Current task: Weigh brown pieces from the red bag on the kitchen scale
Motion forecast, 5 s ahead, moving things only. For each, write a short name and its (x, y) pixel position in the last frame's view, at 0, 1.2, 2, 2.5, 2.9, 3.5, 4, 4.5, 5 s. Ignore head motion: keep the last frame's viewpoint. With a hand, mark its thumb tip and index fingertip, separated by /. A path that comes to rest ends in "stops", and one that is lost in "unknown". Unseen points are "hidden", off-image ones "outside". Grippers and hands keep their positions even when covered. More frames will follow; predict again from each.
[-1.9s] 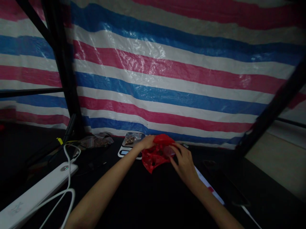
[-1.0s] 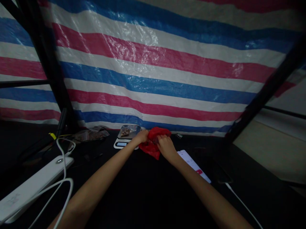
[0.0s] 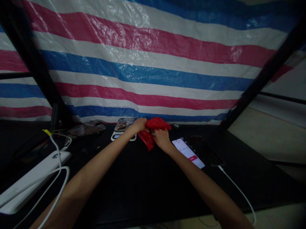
small clear plastic cup: (153, 132) (153, 133) (153, 133) (156, 131) (156, 134) (153, 135) (154, 134) (156, 133) (161, 128)
left hand: (148, 132)/(146, 126) (145, 132)/(144, 131) (147, 134)/(147, 130) (150, 131)/(146, 130) (144, 132)/(144, 133) (148, 132)/(143, 127) (148, 128)/(148, 126) (149, 127)/(148, 123) (144, 122)/(141, 122)
right hand: (155, 134)/(154, 131) (155, 135)/(154, 131) (154, 135)/(154, 132) (155, 133)/(157, 131) (157, 136)/(157, 133) (155, 136)/(154, 133) (155, 135)/(152, 130) (152, 136)/(153, 132) (159, 131)/(157, 124)

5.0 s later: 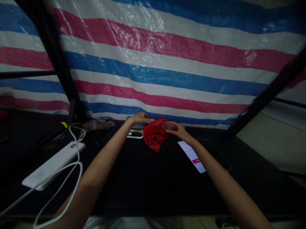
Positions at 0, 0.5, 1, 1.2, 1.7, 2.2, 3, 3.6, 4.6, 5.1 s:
small clear plastic cup: (169, 127) (154, 117) (143, 108) (140, 108) (156, 123) (171, 130) (174, 134) stops
left hand: (152, 121)/(149, 121) (141, 122)/(140, 118) (142, 114)/(147, 113) (141, 113)/(146, 114) (137, 121)/(136, 117) (152, 138)/(153, 136) (150, 144)/(149, 143) (152, 146)/(150, 145) (152, 151)/(151, 150) (154, 152)/(150, 150)
right hand: (166, 130)/(165, 124) (154, 120)/(152, 114) (145, 107)/(142, 105) (142, 106)/(140, 106) (157, 125)/(153, 120) (169, 134)/(169, 128) (156, 132)/(152, 132) (153, 137)/(151, 135) stops

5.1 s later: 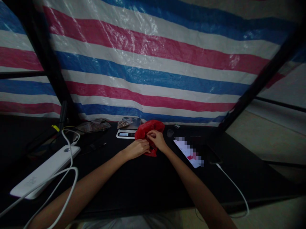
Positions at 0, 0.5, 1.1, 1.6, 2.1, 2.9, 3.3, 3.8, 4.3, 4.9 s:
left hand: (151, 152)/(148, 150) (138, 130)/(136, 132) (136, 129)/(135, 132) (136, 128)/(135, 132) (136, 128)/(135, 131) (136, 129)/(135, 131) (133, 125)/(133, 128) (161, 121)/(158, 121) (169, 125)/(166, 125) (174, 127)/(170, 127)
right hand: (148, 135)/(147, 135) (147, 139)/(145, 139) (146, 142)/(143, 142) (148, 135)/(147, 135) (146, 136)/(143, 137) (146, 139)/(144, 139) (150, 133)/(150, 132) (170, 125)/(168, 124) (171, 131)/(170, 130) (175, 128)/(171, 126)

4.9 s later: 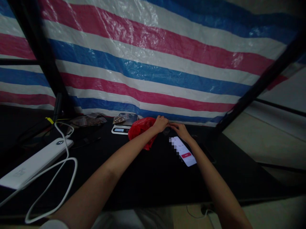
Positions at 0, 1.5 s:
left hand: (170, 125)/(167, 125) (140, 132)/(141, 133)
right hand: (171, 127)/(168, 124) (157, 130)/(156, 129)

